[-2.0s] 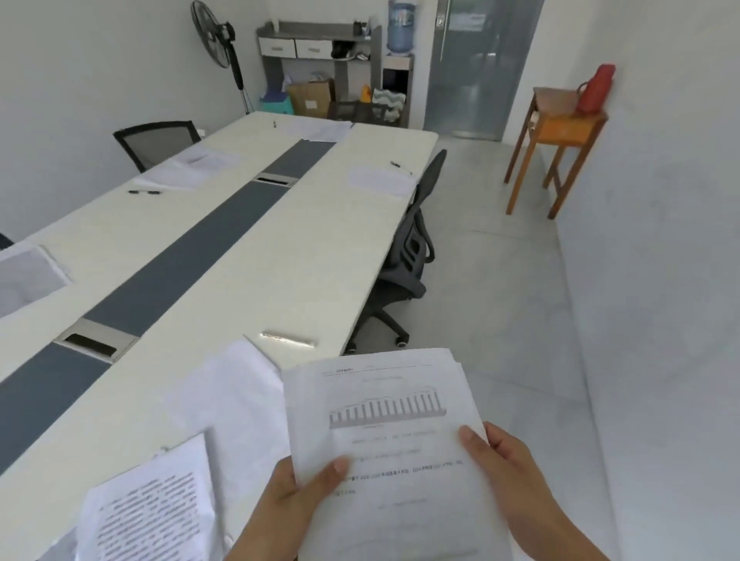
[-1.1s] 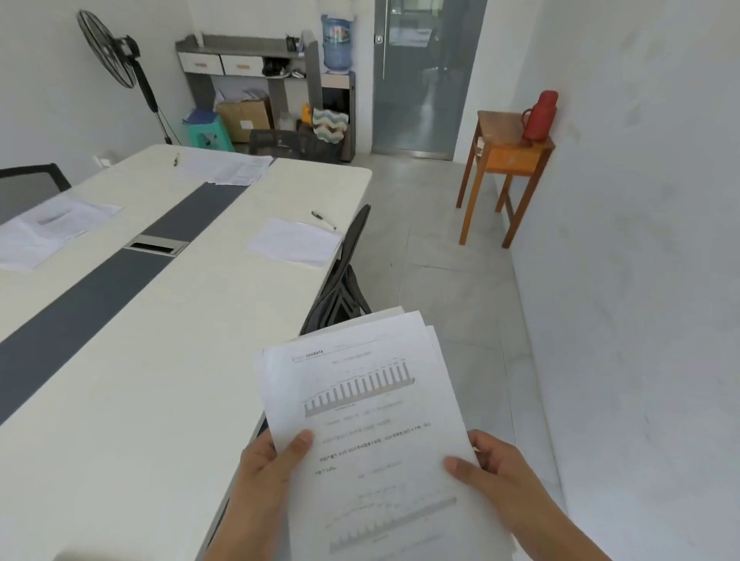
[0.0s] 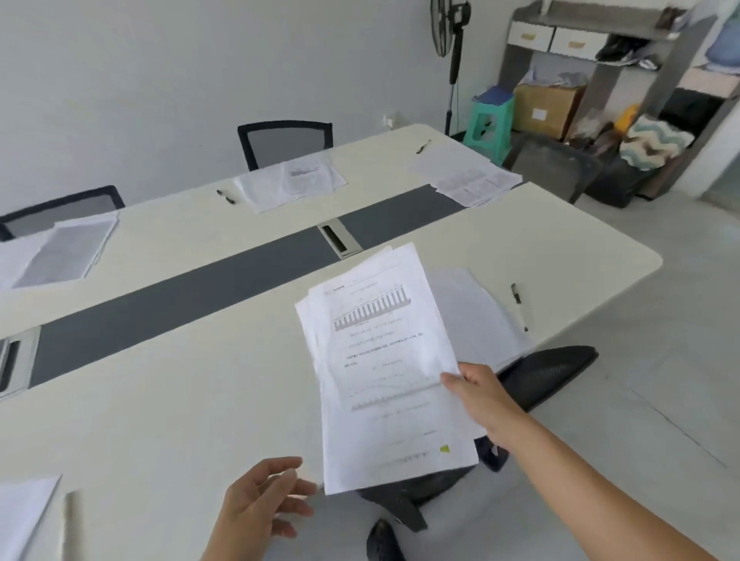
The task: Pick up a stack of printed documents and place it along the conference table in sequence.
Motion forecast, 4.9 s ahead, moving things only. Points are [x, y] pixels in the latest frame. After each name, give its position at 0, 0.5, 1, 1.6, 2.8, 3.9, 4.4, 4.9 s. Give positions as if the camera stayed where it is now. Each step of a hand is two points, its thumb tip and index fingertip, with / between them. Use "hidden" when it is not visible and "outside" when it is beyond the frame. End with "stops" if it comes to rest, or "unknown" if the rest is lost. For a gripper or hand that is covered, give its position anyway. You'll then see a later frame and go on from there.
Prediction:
printed document stack with bar chart: [387, 370] [366, 370] [364, 366] [364, 366] [364, 366] [375, 379] [335, 317] [351, 316]
blank white paper sheet: [476, 318] [476, 318] [476, 318] [463, 312] [458, 293] stops
black and clear pen: [519, 307] [519, 307] [519, 307] [519, 307] [458, 319] [452, 310] stops
left hand: [293, 477]/[305, 471] [282, 420]/[292, 414] [375, 347]/[382, 342] [473, 351]/[459, 344] [456, 367]/[451, 334] [383, 398]/[358, 383] [331, 309]/[305, 307] [339, 307]/[337, 304]
right hand: [442, 375]/[436, 391] [411, 361]/[401, 356] [457, 318]/[454, 311] [478, 295]/[484, 292] [450, 300]/[446, 295] [386, 336]/[391, 340] [374, 284]/[382, 295] [382, 291]/[384, 294]

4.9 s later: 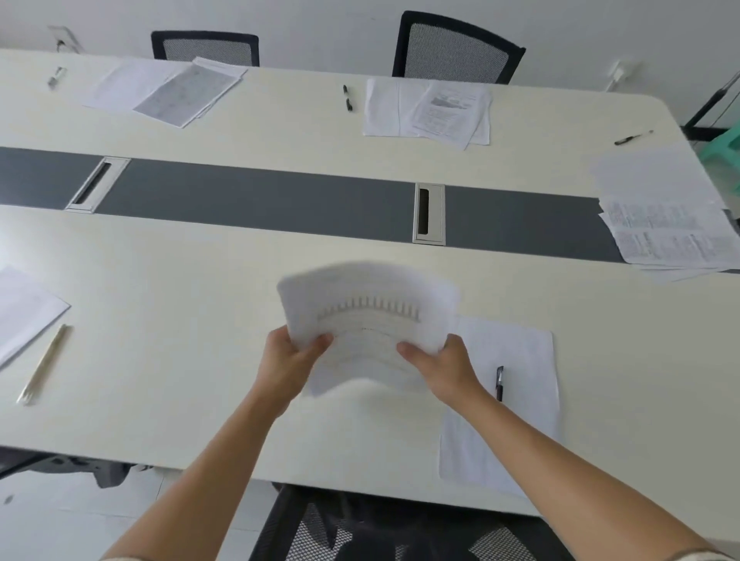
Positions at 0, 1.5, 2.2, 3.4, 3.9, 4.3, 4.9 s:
printed document stack with bar chart: [368, 327] [368, 386] [369, 381] [400, 351] [400, 351] hidden hidden
blank white paper sheet: [509, 399] [497, 395] [485, 397] outside hidden hidden hidden
left hand: [329, 335]/[329, 331] [344, 469]/[347, 409] [347, 460]/[350, 405] outside outside outside outside
right hand: [399, 344]/[401, 347] [467, 448]/[486, 396] [458, 444]/[475, 393] outside outside outside outside

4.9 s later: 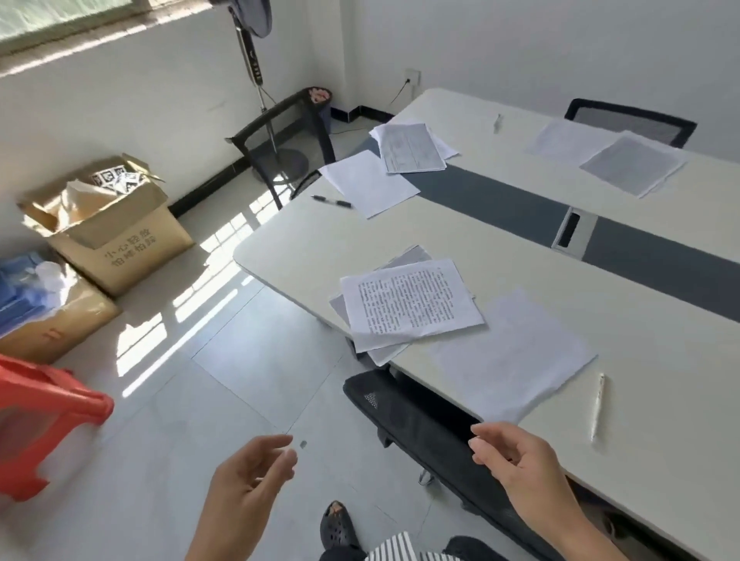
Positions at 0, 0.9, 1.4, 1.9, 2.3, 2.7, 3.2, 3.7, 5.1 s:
printed document stack with dense text: [407, 303] [407, 303] [399, 293] [410, 218] [419, 234] [409, 256] [419, 291] [427, 300] [434, 304]
white pen: [598, 407] [598, 407] [598, 407] [598, 407] [598, 407] [598, 407] [598, 407] [598, 407] [522, 339]
left hand: [292, 460]/[296, 450] [370, 296]/[372, 287] [352, 303]/[371, 289] [384, 203]/[394, 195] [393, 210]/[399, 204] [381, 239]/[389, 237] [381, 291]/[390, 277] [395, 327]/[411, 299] [401, 332]/[416, 303]
right hand: [472, 444]/[468, 436] [426, 319]/[430, 327] [423, 291]/[425, 291] [426, 228]/[430, 220] [435, 243]/[438, 234] [432, 271]/[436, 280] [450, 303]/[452, 314] [478, 371]/[509, 352] [513, 356]/[518, 357]

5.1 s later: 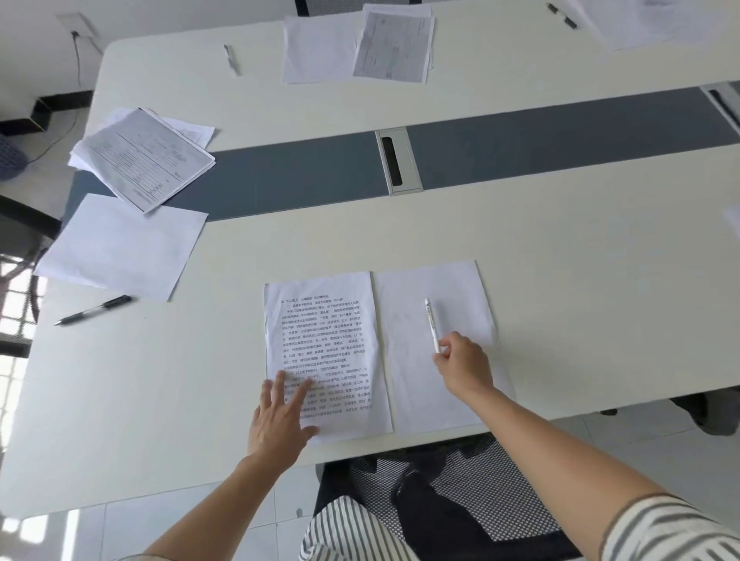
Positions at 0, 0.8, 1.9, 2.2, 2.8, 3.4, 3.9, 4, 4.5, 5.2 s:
left hand: [319, 423]/[309, 373] [320, 422]/[311, 373] outside outside outside outside outside outside outside outside
right hand: [439, 354]/[442, 348] [428, 384]/[446, 344] outside outside outside outside outside outside outside outside

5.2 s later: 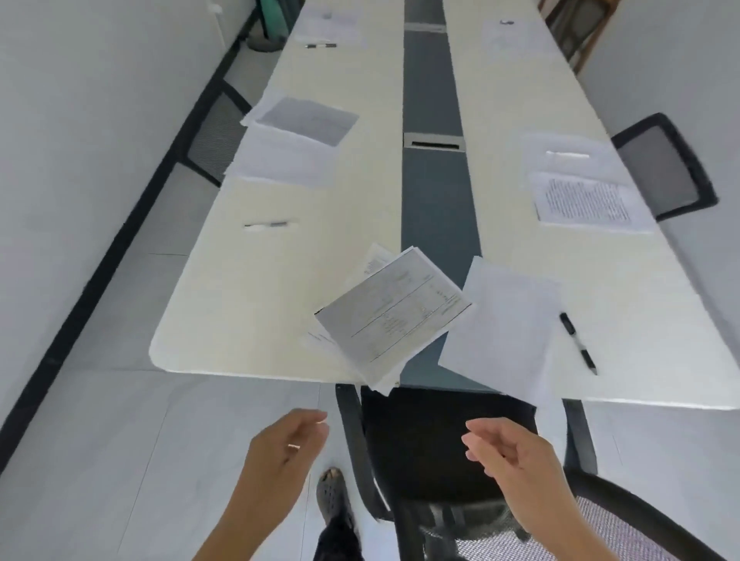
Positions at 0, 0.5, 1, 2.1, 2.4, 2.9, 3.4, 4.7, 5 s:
printed document stack with gray form: [391, 315] [390, 316] [386, 334] [364, 287] [376, 304] [381, 314] [383, 310] stops
blank white paper sheet: [504, 329] [504, 329] [504, 329] [504, 329] [504, 329] [502, 325] [480, 324] [483, 317] [483, 317]
black and clear pen: [578, 342] [578, 342] [578, 342] [578, 342] [578, 342] [578, 342] [578, 342] [488, 300] [472, 315]
left hand: [324, 429]/[331, 423] [347, 338]/[346, 316] [329, 385]/[331, 352] [325, 275]/[328, 267] [314, 324]/[308, 310] [353, 355]/[356, 338] [373, 361]/[372, 336] stops
right hand: [466, 441]/[463, 431] [416, 379]/[425, 370] [399, 329]/[407, 331] [398, 309]/[395, 312] [407, 313]/[406, 322] [465, 346]/[479, 336] [458, 374]/[471, 345] [491, 319]/[494, 316] [471, 332]/[482, 331]

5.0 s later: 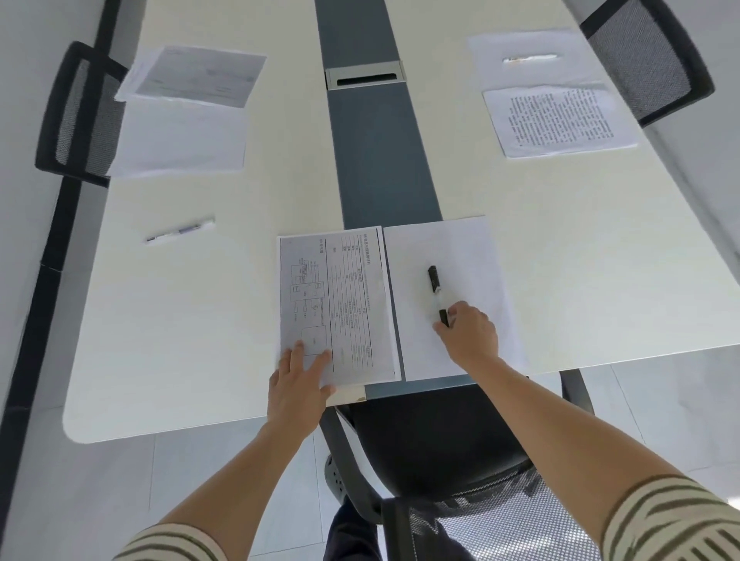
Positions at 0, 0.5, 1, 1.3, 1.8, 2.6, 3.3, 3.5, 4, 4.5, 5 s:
left hand: [331, 380]/[325, 347] [331, 381]/[325, 346] [336, 372]/[328, 351] [301, 453]/[308, 443] outside outside outside outside outside outside outside
right hand: [439, 319]/[452, 313] [432, 337]/[467, 311] [443, 353]/[454, 339] [430, 452]/[428, 444] outside outside outside outside outside outside [30, 22]/[33, 18]

